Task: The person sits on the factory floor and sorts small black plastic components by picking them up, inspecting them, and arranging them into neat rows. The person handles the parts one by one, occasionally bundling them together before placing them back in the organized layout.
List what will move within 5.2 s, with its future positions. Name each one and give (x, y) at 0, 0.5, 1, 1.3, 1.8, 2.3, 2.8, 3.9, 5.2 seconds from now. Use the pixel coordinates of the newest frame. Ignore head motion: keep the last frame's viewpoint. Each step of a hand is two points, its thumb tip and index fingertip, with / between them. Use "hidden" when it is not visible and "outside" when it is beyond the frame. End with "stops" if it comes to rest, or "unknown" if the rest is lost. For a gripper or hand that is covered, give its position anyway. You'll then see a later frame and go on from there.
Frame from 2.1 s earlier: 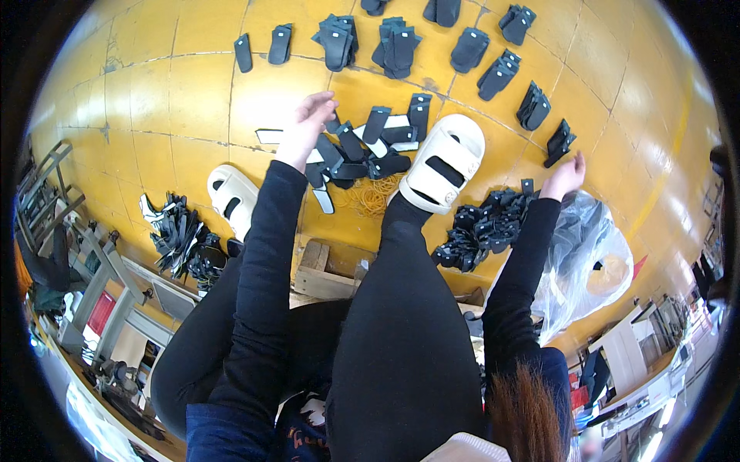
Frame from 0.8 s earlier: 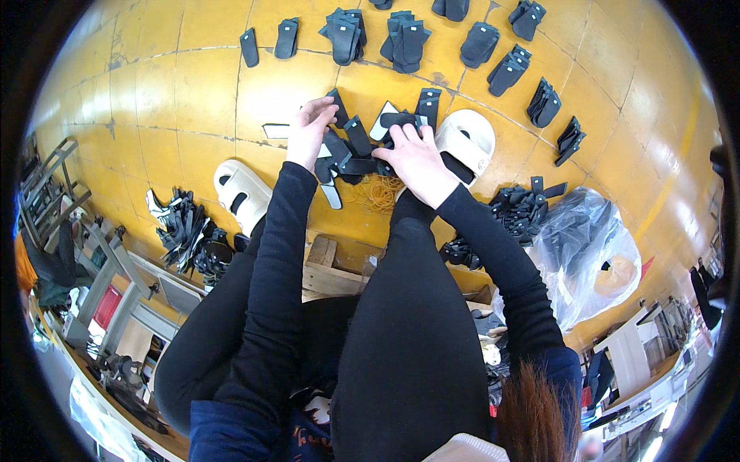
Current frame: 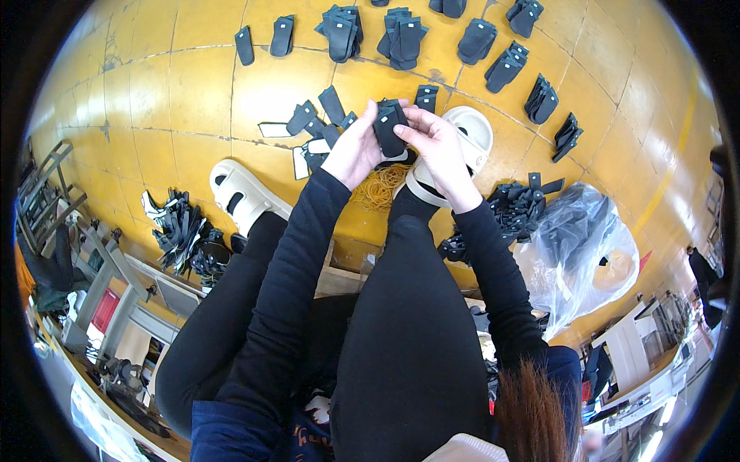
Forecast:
bunch of black tabs: (390, 127) (398, 120) (398, 117) (399, 114) (402, 113) (396, 112) (404, 122) (417, 131) (394, 134)
black labelled tab: hidden hidden (413, 124) (439, 116) (433, 121) (515, 120) (567, 149) (568, 141) (568, 141)
black labelled tab: hidden hidden hidden hidden hidden hidden hidden (448, 131) (469, 20)
left hand: (366, 99)/(404, 104) (396, 118)/(406, 99) (393, 106)/(407, 98) (385, 103)/(407, 95) (397, 109)/(408, 97) (394, 105)/(407, 97) (406, 120)/(414, 108) (417, 122)/(428, 113) (394, 117)/(406, 111)
right hand: (397, 131)/(395, 113) (407, 130)/(417, 117) (419, 125)/(429, 114) (446, 110)/(461, 96) (422, 116)/(427, 102) (521, 118)/(522, 111) (579, 145)/(582, 144) (449, 125)/(443, 114) (480, 22)/(484, 15)

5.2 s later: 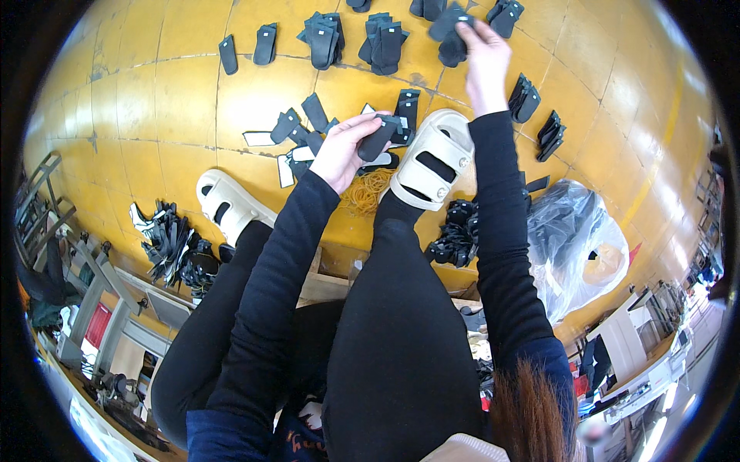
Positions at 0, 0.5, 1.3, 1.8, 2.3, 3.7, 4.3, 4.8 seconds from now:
bunch of black tabs: (377, 139) (378, 139) (379, 125) (430, 48) (459, 15) hidden hidden hidden
black labelled tab: (450, 23) (470, 9) hidden hidden hidden hidden hidden hidden
black labelled tab: hidden hidden (418, 113) (451, 55) (459, 35) hidden hidden hidden
black labelled tab: hidden hidden hidden hidden (387, 124) (382, 124) (407, 109) (436, 8)
black tab with white backing: hidden hidden hidden hidden hidden hidden (389, 110) (342, 112)
left hand: (376, 122)/(388, 115) (377, 120)/(388, 115) (379, 122)/(381, 103) (375, 114)/(379, 95) (357, 109)/(363, 96) (362, 122)/(363, 111) (368, 103)/(378, 101) (344, 102)/(354, 104)
right hand: (461, 25)/(464, 17) (483, 14)/(486, 3) (423, 106)/(429, 93) (455, 47)/(466, 39) (467, 10)/(472, 0) (407, 136)/(416, 125) (409, 87)/(405, 82) outside

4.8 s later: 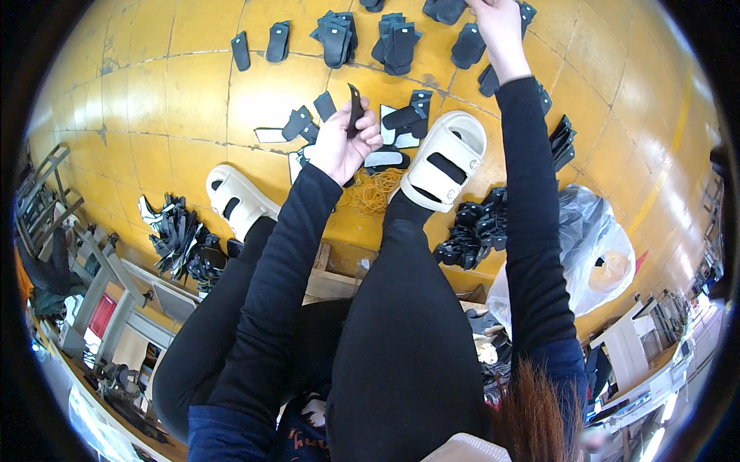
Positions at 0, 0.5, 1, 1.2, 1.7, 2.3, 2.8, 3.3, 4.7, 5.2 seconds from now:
black tab with white backing: (354, 111) (358, 112) (368, 118) (369, 116) (388, 123) (379, 113) hidden hidden hidden hidden
black labelled tab: (420, 104) (420, 104) (419, 104) (419, 105) (421, 56) (443, 12) hidden hidden hidden hidden
black labelled tab: (297, 124) (297, 124) (297, 124) (297, 124) (297, 124) (297, 124) (297, 124) (302, 124) (308, 129) (334, 121)
left hand: (356, 101)/(366, 104) (334, 84)/(360, 125) (355, 92)/(394, 121) (381, 111)/(397, 119) (403, 129)/(408, 137) (392, 123)/(402, 120) (328, 120)/(327, 109) (308, 134)/(294, 125) (319, 136)/(305, 123) (339, 122)/(335, 116)
right hand: outside (420, 63)/(424, 56) (426, 101)/(433, 92) (429, 97)/(433, 92) (436, 47)/(431, 43) (421, 24)/(421, 11) outside (363, 77)/(356, 66) (345, 127)/(341, 118) (347, 122)/(346, 116)

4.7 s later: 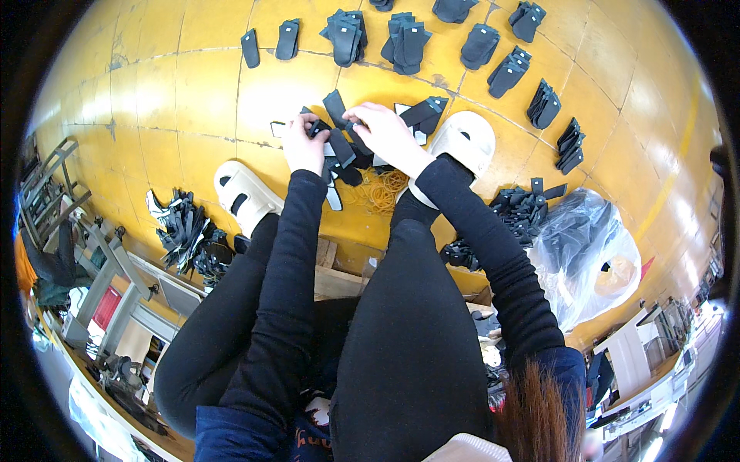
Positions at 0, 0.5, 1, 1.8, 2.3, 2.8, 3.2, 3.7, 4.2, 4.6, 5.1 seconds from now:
black labelled tab: (317, 127) (343, 119) (423, 35) hidden hidden hidden hidden hidden hidden hidden hidden
black labelled tab: (357, 134) (357, 134) (357, 134) (357, 134) (370, 122) (537, 102) (543, 105) (543, 105) (543, 105) hidden hidden
black labelled tab: (335, 107) (335, 107) (335, 107) (335, 107) (338, 110) (309, 107) (362, 97) (392, 120) (403, 120) hidden hidden
bunch of black tabs: hidden hidden hidden hidden hidden hidden hidden hidden (357, 141) (348, 121) (373, 123)
left hand: (328, 134)/(314, 121) (348, 120)/(344, 115) (361, 136)/(362, 131) (334, 125)/(317, 100) (347, 120)/(332, 110) (311, 106)/(302, 107) (362, 108)/(353, 92) (386, 130)/(381, 95) (356, 144)/(347, 132) (334, 130)/(335, 118) (366, 120)/(371, 114)
right hand: (354, 126)/(350, 117) (356, 120)/(356, 115) (439, 39)/(440, 34) (424, 87)/(424, 72) (370, 121)/(379, 113) (537, 107)/(544, 103) (554, 114)/(564, 110) (403, 132)/(399, 116) (409, 130)/(405, 115) (392, 136)/(390, 122) (387, 138)/(393, 134)

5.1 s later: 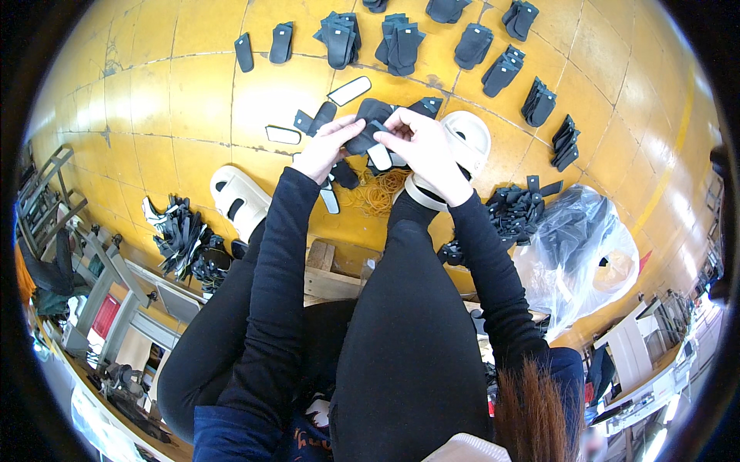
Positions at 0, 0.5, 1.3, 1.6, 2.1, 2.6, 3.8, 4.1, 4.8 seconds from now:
bunch of black tabs: (369, 125) (370, 120) (370, 123) (370, 111) (346, 114) (349, 109) (362, 121) (359, 117) (349, 116)
black labelled tab: hidden hidden hidden (410, 125) (423, 127) (393, 126) (389, 129) (391, 125) (463, 50)
left hand: (361, 122)/(366, 116) (367, 130)/(375, 116) (367, 140)/(375, 122) (355, 113)/(365, 101) (359, 117)/(358, 106) (356, 111)/(359, 100) (373, 124)/(378, 120) (374, 128)/(374, 122) (359, 117)/(368, 110)
right hand: (382, 139)/(389, 136) (410, 118)/(418, 116) (405, 140)/(405, 133) (396, 127)/(404, 117) (429, 113)/(426, 108) (409, 126)/(405, 119) (398, 129)/(399, 124) (402, 123)/(403, 119) (469, 53)/(473, 43)

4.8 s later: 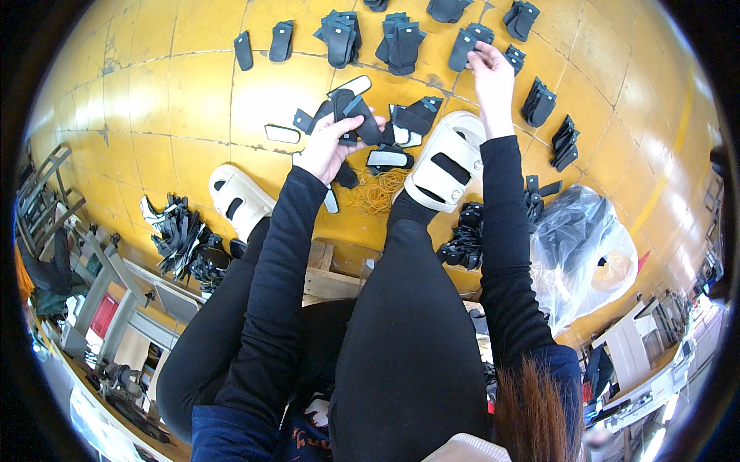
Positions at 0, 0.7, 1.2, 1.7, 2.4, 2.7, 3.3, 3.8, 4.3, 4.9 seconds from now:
bunch of black tabs: (349, 115) (358, 126) (374, 143) (387, 101) (390, 102) (397, 113) (397, 120) (401, 118) (397, 115) (420, 106)
black tab with white backing: (365, 122) (399, 122) (379, 92) stops
black labelled tab: hidden hidden hidden hidden (429, 85) (411, 83) (415, 77) (422, 79) (419, 79) (451, 71)
black labelled tab: hidden hidden hidden hidden hidden hidden hidden hidden (385, 99) (353, 80)
left hand: (359, 117)/(368, 109) (356, 113)/(378, 118) (377, 142)/(380, 142) (375, 108)/(376, 88) (384, 103)/(375, 96) (379, 102)/(379, 99) (378, 102)/(380, 100) (384, 109)/(382, 92) (386, 115)/(371, 83) (345, 79)/(338, 67)
right hand: (469, 53)/(473, 43) (405, 122)/(408, 115) (383, 146)/(375, 124) (398, 119)/(399, 100) (429, 97)/(435, 80) (402, 118)/(408, 103) (409, 109)/(415, 102) (419, 110)/(420, 103) (413, 107)/(416, 100) (446, 95)/(448, 90)

